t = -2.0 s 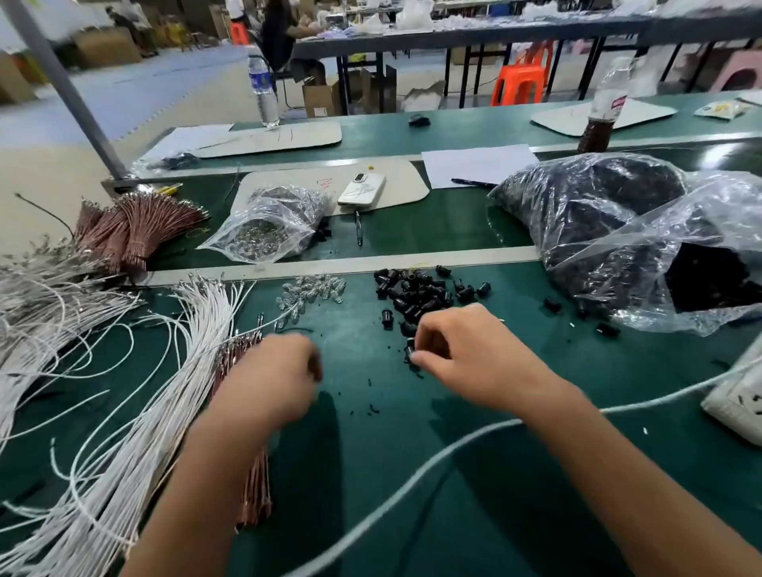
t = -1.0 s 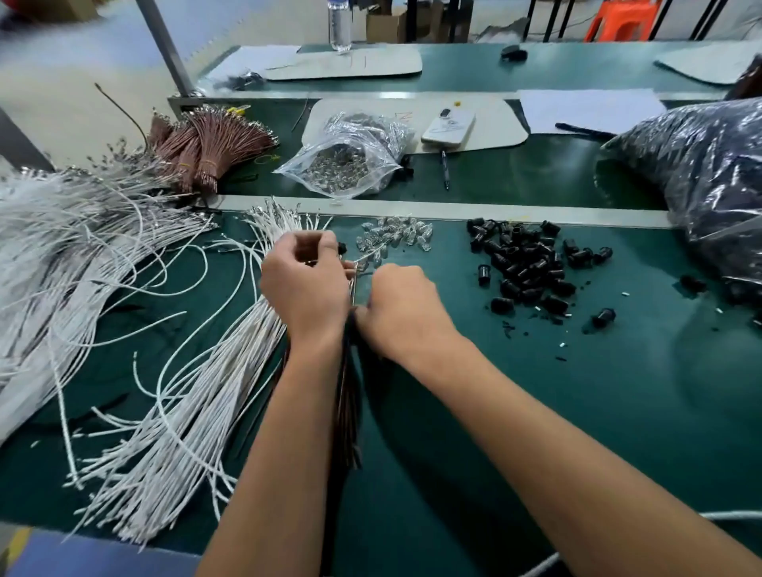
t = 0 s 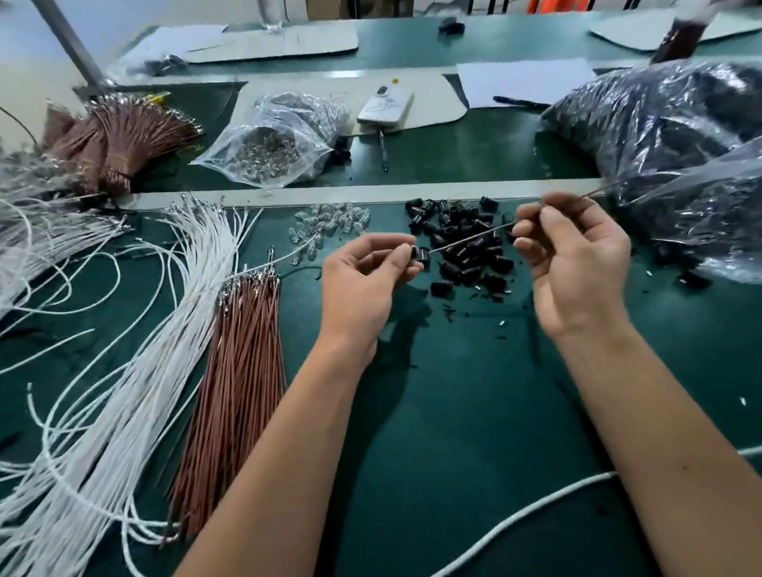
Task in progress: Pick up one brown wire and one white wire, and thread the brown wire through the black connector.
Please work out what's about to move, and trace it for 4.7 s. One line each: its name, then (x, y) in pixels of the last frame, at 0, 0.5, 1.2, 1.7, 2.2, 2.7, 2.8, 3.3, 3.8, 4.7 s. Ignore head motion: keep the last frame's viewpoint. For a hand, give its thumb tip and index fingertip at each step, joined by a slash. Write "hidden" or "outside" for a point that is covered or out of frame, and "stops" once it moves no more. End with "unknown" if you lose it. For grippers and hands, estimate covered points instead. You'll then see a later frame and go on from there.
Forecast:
small black connector: (420, 255) (420, 253) (403, 260) (422, 256) (425, 253) (448, 265) (450, 270) (400, 238) hidden hidden
brown wire: (514, 222) (527, 219) (546, 215) (552, 213) (550, 215) (500, 197) (473, 188) (375, 211) (388, 241) (409, 291)
white wire: (196, 300) (196, 300) (196, 300) (196, 300) (196, 300) (196, 300) (196, 300) (196, 300) (261, 268) (441, 203)
left hand: (404, 256)/(411, 246) (410, 261)/(405, 241) (394, 247)/(393, 239) (412, 269)/(413, 248) (417, 266)/(407, 248) (445, 280)/(440, 263) (446, 279)/(438, 259) (398, 234)/(392, 223) (207, 220)/(204, 213) (437, 189)/(445, 184)
right hand: (545, 213)/(546, 201) (534, 217)/(537, 208) (499, 223)/(507, 215) (498, 220)/(509, 217) (484, 229)/(495, 222) (449, 246)/(458, 244) (442, 251)/(447, 253) (415, 296)/(427, 309) (292, 256)/(279, 249) (466, 193)/(475, 216)

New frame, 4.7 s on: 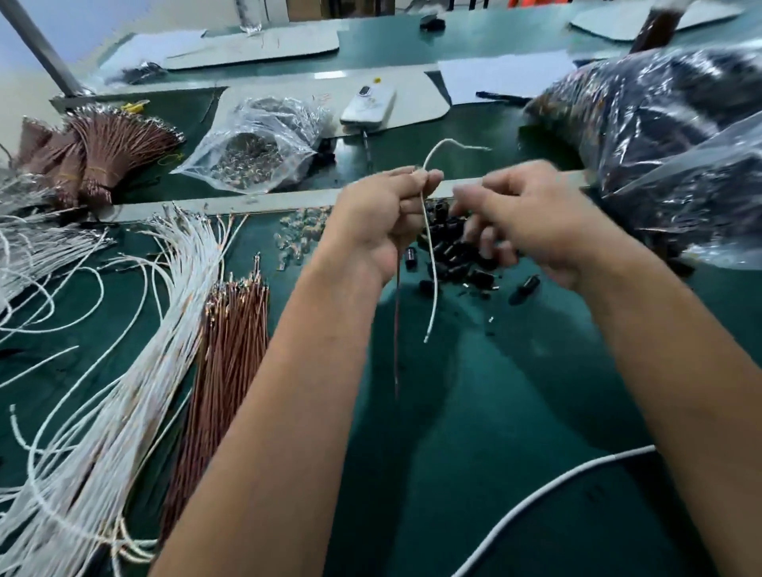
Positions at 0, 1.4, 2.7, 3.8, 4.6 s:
brown wire: (398, 292) (360, 350) hidden (390, 326) (378, 330)
white wire: (424, 202) (519, 184) (521, 188) (537, 183) (526, 189)
left hand: (421, 187)/(428, 182) (427, 270)/(431, 258) (439, 273)/(436, 254) (432, 282)/(443, 253) (430, 255)/(434, 250)
right hand: (451, 190)/(461, 213) (462, 234)/(467, 226) (466, 233)/(477, 235) (470, 227)/(481, 230) (467, 226)/(482, 228)

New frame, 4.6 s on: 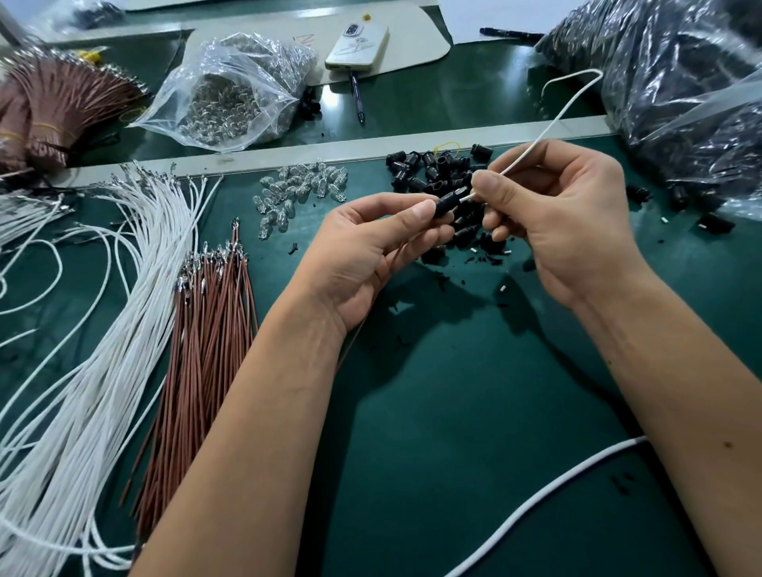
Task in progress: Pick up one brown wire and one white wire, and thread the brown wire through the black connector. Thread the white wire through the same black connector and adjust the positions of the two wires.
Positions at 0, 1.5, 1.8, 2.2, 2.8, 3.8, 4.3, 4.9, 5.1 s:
small black connector: (446, 205) (458, 208) (471, 216) (422, 186) (399, 154) (421, 181) stops
brown wire: (373, 303) (396, 266) (430, 345) (439, 323) (425, 300) (405, 320) (412, 318) (413, 314) (414, 311)
white wire: (556, 120) (549, 118) (516, 133) (420, 122) (415, 206) (447, 437) (447, 433) (455, 411) (458, 407)
left hand: (430, 215)/(435, 209) (443, 218)/(444, 213) (470, 234)/(460, 220) (432, 202)/(421, 191) (404, 169)/(400, 162) (428, 196)/(419, 183) (439, 196)/(424, 185) (437, 195)/(421, 188) (439, 196)/(419, 190)
right hand: (474, 178)/(492, 180) (496, 152)/(473, 192) (476, 162)/(449, 191) (439, 193)/(438, 225) (438, 309)/(461, 316) (410, 253)/(406, 274) (417, 243)/(415, 266) (422, 227)/(429, 238) (419, 228)/(421, 246)

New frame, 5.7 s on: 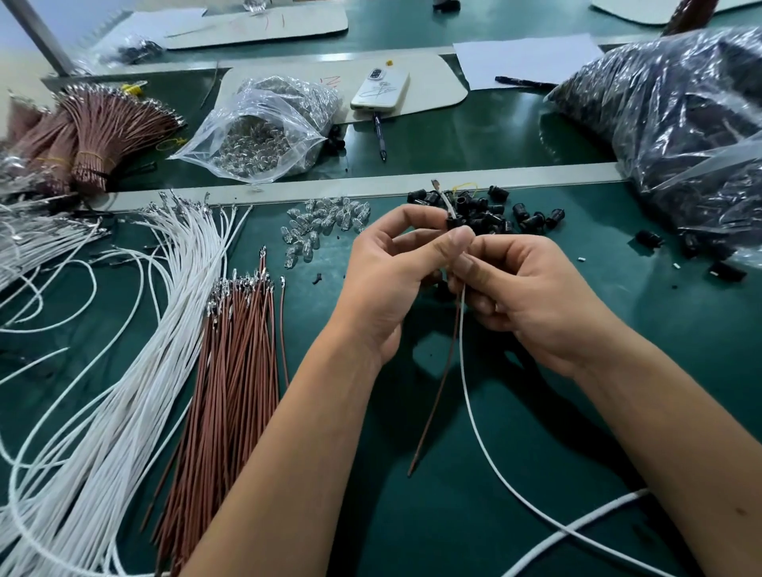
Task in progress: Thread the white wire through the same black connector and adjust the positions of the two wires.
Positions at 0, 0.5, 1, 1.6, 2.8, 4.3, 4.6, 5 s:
small black connector: (457, 225) (443, 235) (413, 223) (418, 231) (458, 240) stops
brown wire: (452, 343) (451, 350) (405, 330) (445, 330) (468, 333) (476, 332) stops
white wire: (486, 454) (473, 446) (478, 451) (564, 410) (466, 261) hidden hidden hidden
left hand: (466, 239)/(452, 227) (441, 222)/(439, 222) (408, 207)/(409, 206) (413, 221)/(409, 219) (453, 238)/(446, 223) stops
right hand: (450, 255)/(452, 279) (450, 277)/(451, 293) (424, 275)/(420, 299) (441, 253)/(439, 260) (471, 254)/(466, 254) (466, 244)/(468, 245) (473, 243)/(473, 251) (470, 248)/(471, 253)

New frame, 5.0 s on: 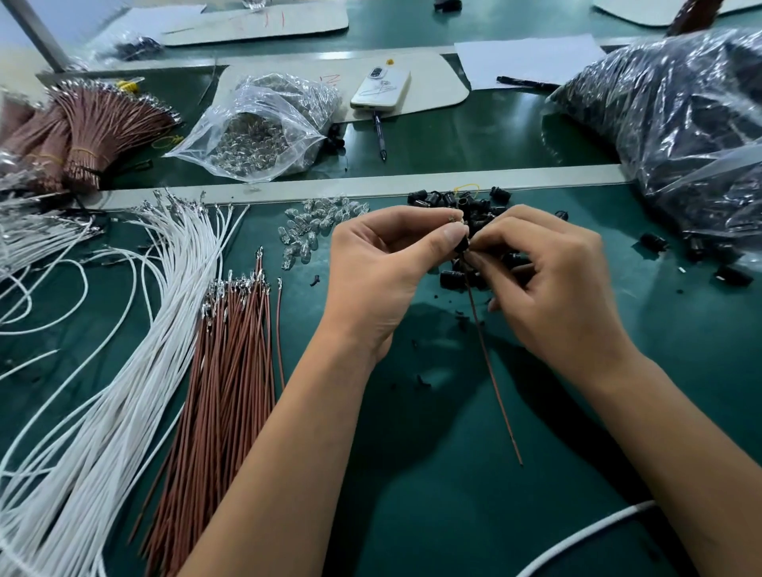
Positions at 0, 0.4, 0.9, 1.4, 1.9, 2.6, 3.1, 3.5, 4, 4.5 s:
small black connector: (462, 242) (463, 243) (468, 235) (481, 237) (477, 229) (467, 228) (461, 224) (454, 231) (444, 230) (462, 221)
brown wire: (482, 340) (478, 339) (482, 332) (482, 330) (483, 334) (453, 348) (457, 352) (480, 361) (496, 345) (497, 338)
white wire: hidden hidden hidden hidden hidden (565, 374) (537, 340) (540, 344) (676, 396) (636, 354)
left hand: (458, 237)/(454, 225) (456, 239)/(452, 222) (456, 235)/(452, 218) (471, 246)/(469, 226) (479, 255)/(454, 210) (467, 250)/(452, 223) (460, 240)/(443, 216) (446, 232)/(438, 222) (436, 229)/(425, 216) (460, 239)/(450, 210)
right hand: (473, 251)/(474, 256) (468, 250)/(467, 253) (473, 243)/(469, 246) (470, 251)/(467, 252) (467, 255)/(470, 263) (458, 277)/(466, 286) (460, 278)/(465, 287) (466, 265)/(465, 285) (474, 251)/(472, 250) (475, 243)/(471, 240)

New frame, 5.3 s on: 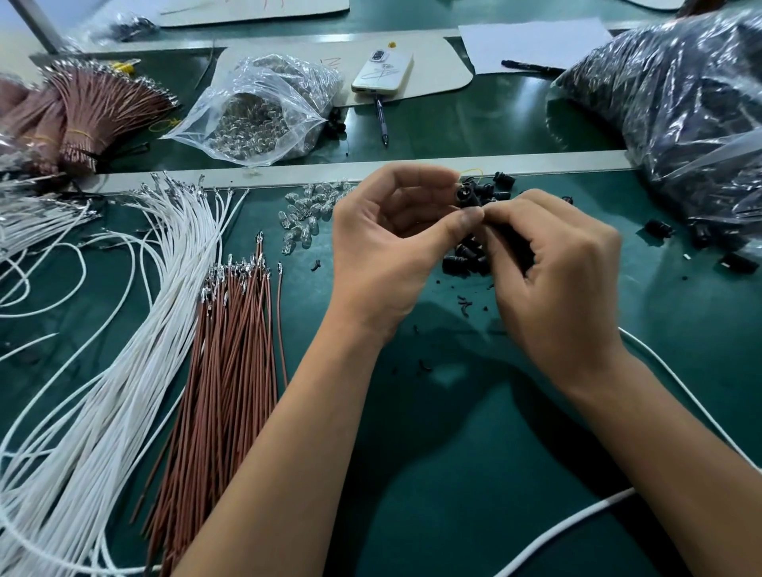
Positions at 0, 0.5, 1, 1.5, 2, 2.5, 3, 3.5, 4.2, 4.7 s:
brown wire: hidden hidden (485, 264) (506, 296) (494, 281) (497, 293) (500, 306) (503, 319) stops
white wire: (631, 337) (635, 335) (651, 346) (673, 354) (648, 342) (643, 335) (651, 327) (665, 338) (701, 364) (718, 381)
left hand: (474, 224)/(451, 191) (474, 223)/(451, 190) (476, 222)/(461, 200) (467, 222)/(460, 204) (465, 228)/(454, 201) (474, 238)/(466, 204) (473, 235)/(464, 203) (467, 216)/(463, 216) (472, 234)/(460, 213) (468, 230)/(462, 208)
right hand: (490, 215)/(481, 219) (488, 213)/(486, 217) (472, 222)/(465, 227) (472, 231)/(466, 232) (479, 226)/(473, 230) (484, 224)/(478, 225) (481, 223)/(476, 230) (473, 231)/(474, 235) stops

